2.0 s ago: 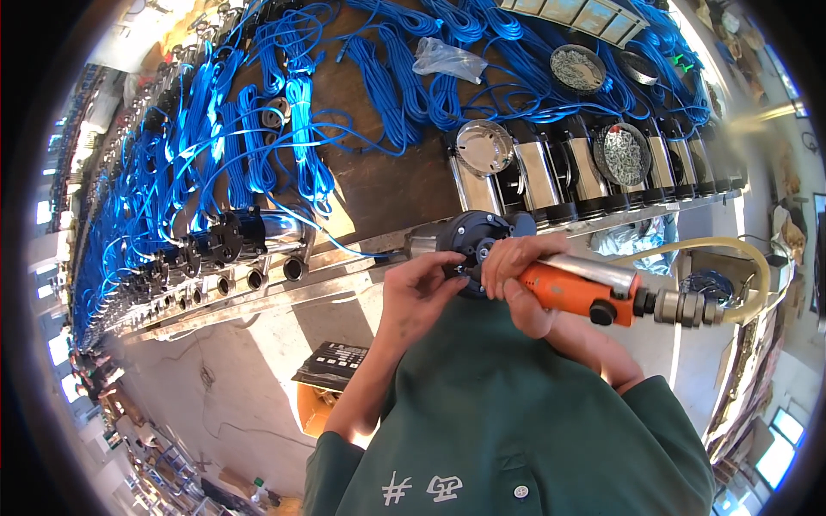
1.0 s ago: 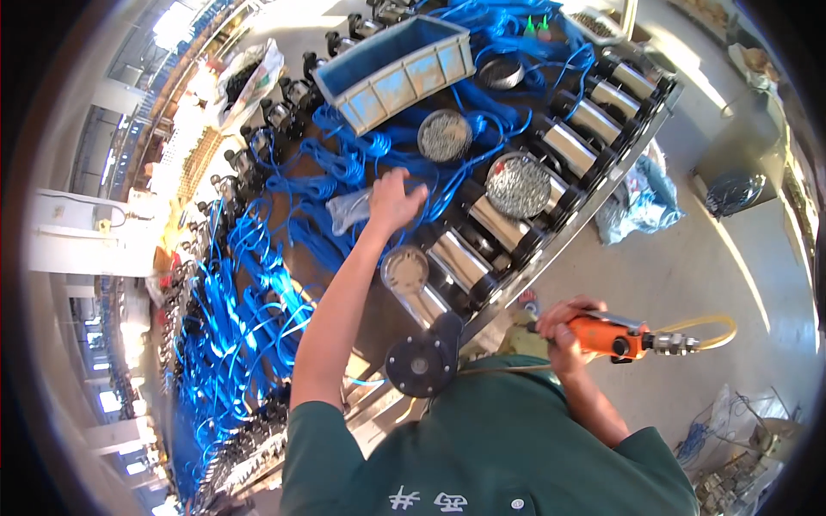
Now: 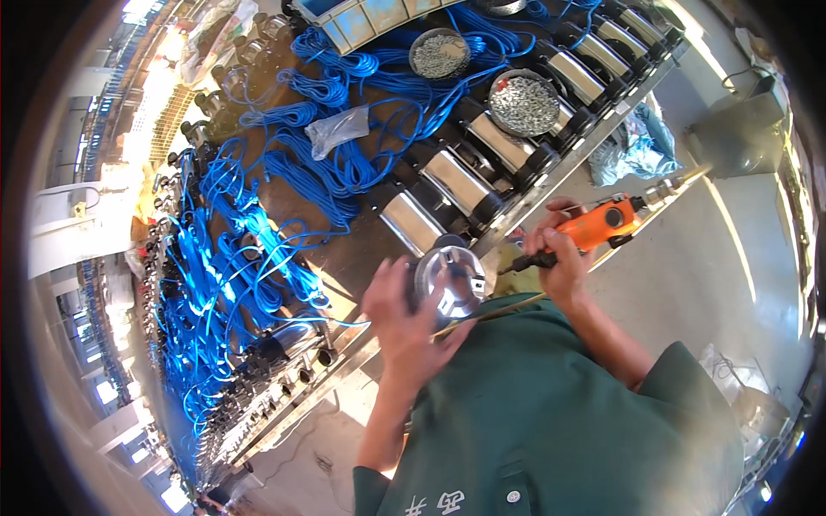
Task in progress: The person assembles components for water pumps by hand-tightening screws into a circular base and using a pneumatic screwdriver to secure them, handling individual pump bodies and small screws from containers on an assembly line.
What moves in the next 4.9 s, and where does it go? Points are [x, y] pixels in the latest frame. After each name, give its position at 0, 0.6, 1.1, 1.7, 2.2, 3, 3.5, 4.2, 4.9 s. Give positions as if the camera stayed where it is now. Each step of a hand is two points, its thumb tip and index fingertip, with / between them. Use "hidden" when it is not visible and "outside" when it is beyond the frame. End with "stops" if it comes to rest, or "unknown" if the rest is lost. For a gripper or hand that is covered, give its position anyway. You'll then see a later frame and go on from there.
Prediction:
orange pneumatic screwdriver: [596, 227] [594, 224] [597, 228] [608, 231] [629, 235] [650, 237] [685, 203] [595, 218] [509, 219]
steel and black pump body: [441, 279] [441, 279] [441, 279] [441, 279] [441, 279] [441, 279] [441, 279] [441, 279] [414, 294]
round stainless steel strainer cover: [450, 283] [431, 299] [424, 296] stops
handful of small silver screws: hidden hidden hidden hidden hidden [505, 101] [480, 141] [416, 248] hidden
left hand: [464, 323]/[448, 285] [439, 344]/[438, 270] [436, 333]/[405, 264] [431, 332]/[399, 263] [524, 120]/[530, 109] [503, 96]/[506, 98] [482, 107]/[491, 117] [406, 236]/[423, 244] [416, 316]/[385, 292]
right hand: [548, 232]/[550, 204] [560, 229]/[558, 207] [562, 232]/[561, 210] [577, 231]/[576, 212] [596, 231]/[602, 216] [623, 226]/[627, 211] [649, 181]/[651, 156] [529, 218]/[532, 167] [446, 237]/[447, 213]

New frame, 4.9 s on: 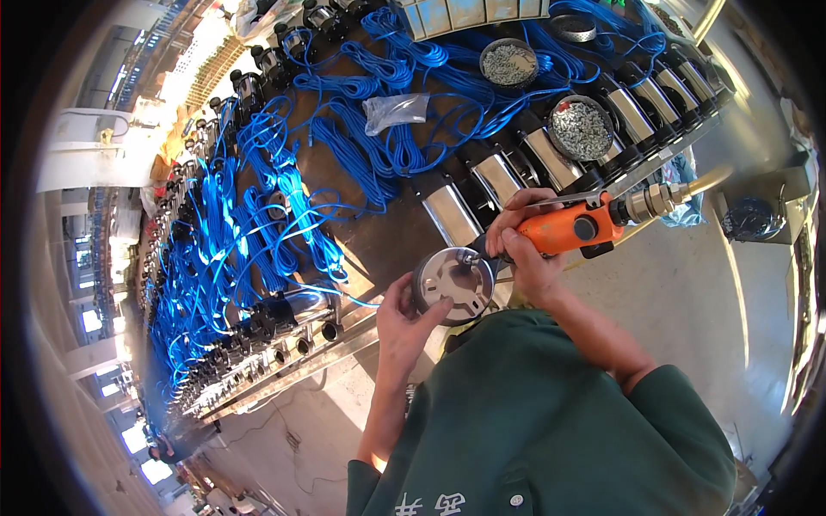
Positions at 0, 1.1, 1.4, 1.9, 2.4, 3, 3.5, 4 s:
orange pneumatic screwdriver: [565, 230] [556, 256] [548, 250] [544, 248] [554, 243] [537, 256] [533, 256] [523, 281]
handful of small silver screws: hidden [408, 296] [421, 293] [431, 284] [423, 286] [414, 289] [437, 286] hidden
left hand: [446, 305]/[418, 276] [393, 300]/[402, 288] [401, 295]/[407, 288] [416, 279]/[429, 285] [383, 294]/[394, 283] [397, 282]/[419, 284] [443, 309]/[437, 282] [436, 288]/[417, 246]
right hand: [503, 233]/[510, 211] [475, 269]/[481, 226] [473, 267]/[479, 218] [474, 259]/[482, 219] [488, 248]/[497, 210] [469, 264]/[479, 217] [467, 265]/[475, 232] [462, 289]/[467, 247]

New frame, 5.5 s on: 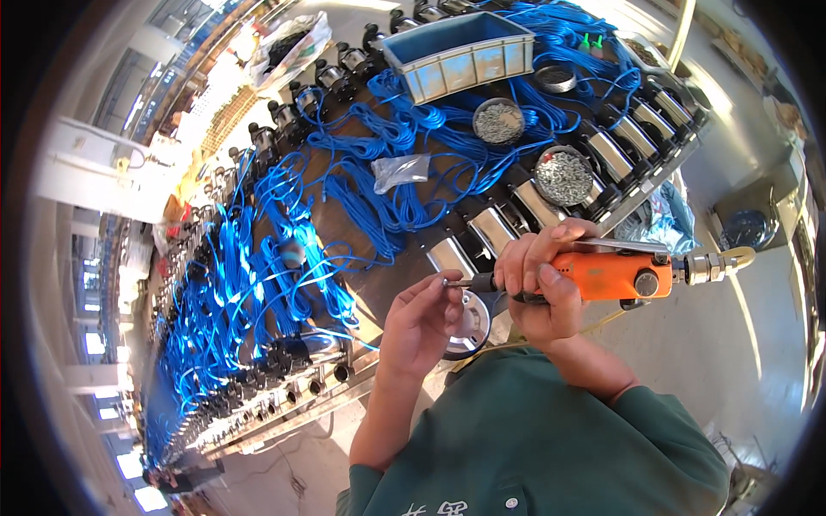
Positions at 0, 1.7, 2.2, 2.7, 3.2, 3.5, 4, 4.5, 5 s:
orange pneumatic screwdriver: [604, 276] [629, 229] [588, 208] [526, 220] [543, 225] [535, 225] [521, 223] [519, 234] [568, 209]
steel and black pump body: [465, 325] [463, 310] [284, 282] [345, 256] [358, 263] [406, 285] [419, 337] [352, 311] [344, 324]
round stainless steel strainer cover: [463, 322] [453, 316] [296, 317] [359, 294] [396, 314] [415, 324] [419, 345] hidden hidden
left hand: [434, 282]/[457, 272] [472, 343]/[470, 294] [345, 298]/[270, 292] [387, 277]/[340, 277] [385, 268]/[393, 270] [438, 322]/[414, 324] [435, 364]/[435, 355] [395, 337]/[392, 330] [400, 354]/[401, 354]
right hand: [551, 272]/[562, 229] [600, 228]/[595, 218] [547, 206]/[546, 211] [486, 239]/[487, 216] [511, 234]/[507, 218] [504, 236]/[500, 219] [492, 240]/[488, 221] [485, 247]/[486, 228] [549, 198]/[538, 200]

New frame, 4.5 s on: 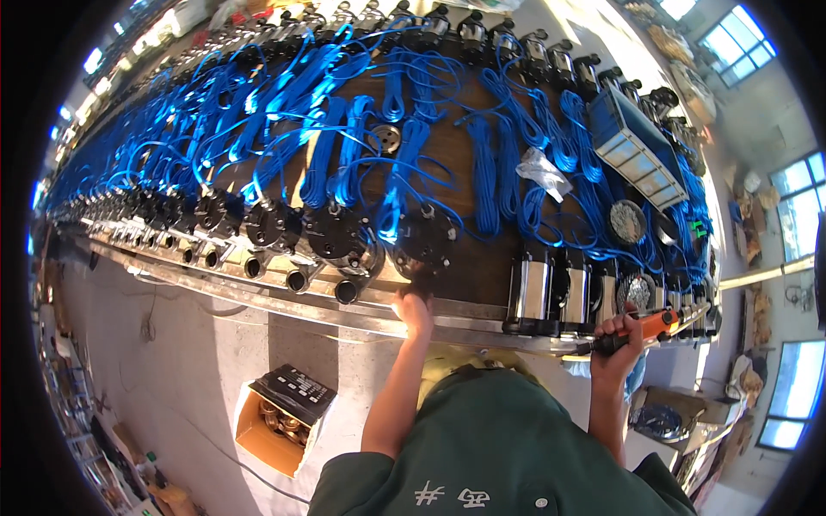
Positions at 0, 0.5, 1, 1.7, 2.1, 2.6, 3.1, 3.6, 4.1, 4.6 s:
orange pneumatic screwdriver: [648, 328] [652, 330] [605, 303] [609, 289] stops
steel and black pump body: [532, 292] [532, 292] [532, 292] [533, 295] [560, 356] [560, 346] [535, 341] [571, 339] [575, 339] [578, 339]
black round cover plate: hidden hidden hidden hidden hidden hidden [540, 290] [583, 339] stops
left hand: [412, 294]/[414, 285] [414, 316]/[409, 315] [467, 344]/[469, 342] [459, 293]/[466, 298] [458, 304]/[468, 310] [500, 296]/[494, 295] [549, 279]/[543, 279] [577, 366]/[588, 336] [583, 361]/[583, 320] [584, 360]/[581, 320]
right hand: [627, 317]/[628, 304] [649, 315]/[639, 308] [596, 278]/[586, 279] [527, 325]/[535, 315] [621, 344]/[604, 340] [598, 328]/[592, 329] [655, 375]/[647, 368] [628, 364]/[633, 354] [608, 348]/[610, 328] [603, 347]/[606, 330]

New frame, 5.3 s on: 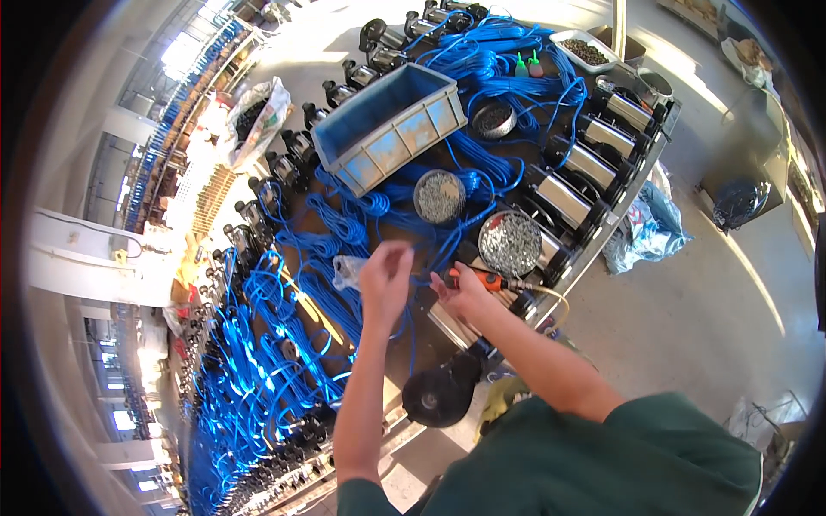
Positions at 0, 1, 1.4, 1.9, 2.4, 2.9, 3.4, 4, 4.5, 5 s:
orange pneumatic screwdriver: [479, 280] [500, 285] [588, 289] [565, 305] [438, 366] [438, 341] [422, 348] [418, 349] [415, 361] [426, 393]
handful of small silver screws: hidden [424, 209] [425, 209] [402, 336] [391, 393] hidden hidden hidden hidden hidden
left hand: [412, 255]/[409, 250] [420, 201]/[422, 200] [417, 198]/[425, 199] [381, 314]/[393, 309] [381, 400]/[389, 385] [384, 386]/[392, 383] [441, 407]/[434, 409] [437, 409]/[432, 413] [434, 408]/[430, 411] [414, 434]/[415, 422]
right hand: [454, 263]/[444, 273] [479, 275]/[456, 283] [548, 287]/[580, 247] [489, 312]/[488, 261] [386, 385]/[361, 352] [403, 365]/[384, 344] [396, 375]/[379, 361] [395, 377]/[375, 364] [394, 386]/[375, 375] [400, 414]/[370, 398]

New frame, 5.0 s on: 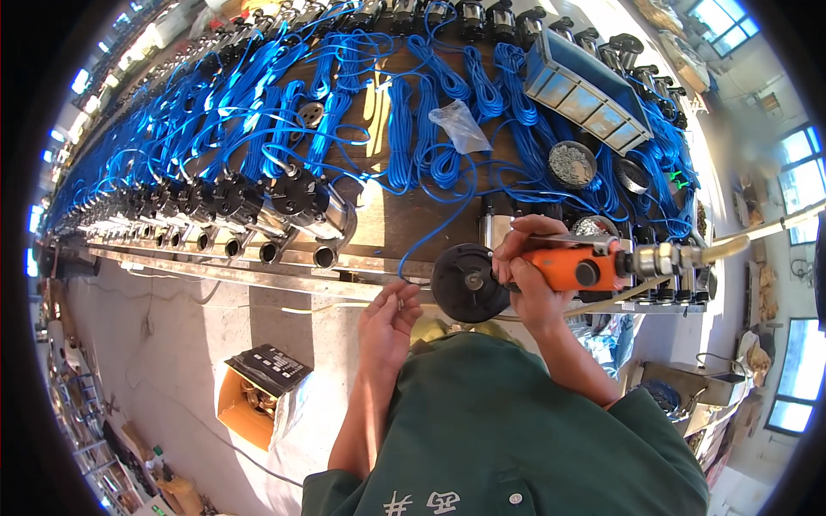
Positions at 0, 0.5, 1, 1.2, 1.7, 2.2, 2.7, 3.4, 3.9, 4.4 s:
orange pneumatic screwdriver: [572, 268] [586, 278] [588, 265] [584, 263] [557, 284] [527, 309] [525, 306] [597, 269] [606, 255] [598, 244]
handful of small silver screws: hidden [447, 299] [458, 306] [460, 305] hidden hidden hidden [454, 273] [466, 271] [467, 250]
left hand: [393, 293]/[402, 283] [436, 302]/[437, 299] [448, 306]/[450, 309] [451, 304]/[451, 306] [462, 313]/[456, 298] [470, 316]/[458, 290] [390, 293]/[390, 280] [432, 271]/[437, 269] [450, 265]/[458, 267] [452, 241]/[464, 249]
right hand: [511, 262]/[521, 220] [530, 279]/[532, 233] [535, 274]/[535, 230] [533, 272]/[532, 226] [498, 288]/[500, 253] [472, 306]/[465, 294] [472, 309]/[460, 283] [536, 266]/[543, 210] [555, 253]/[556, 203] [556, 239]/[558, 195]

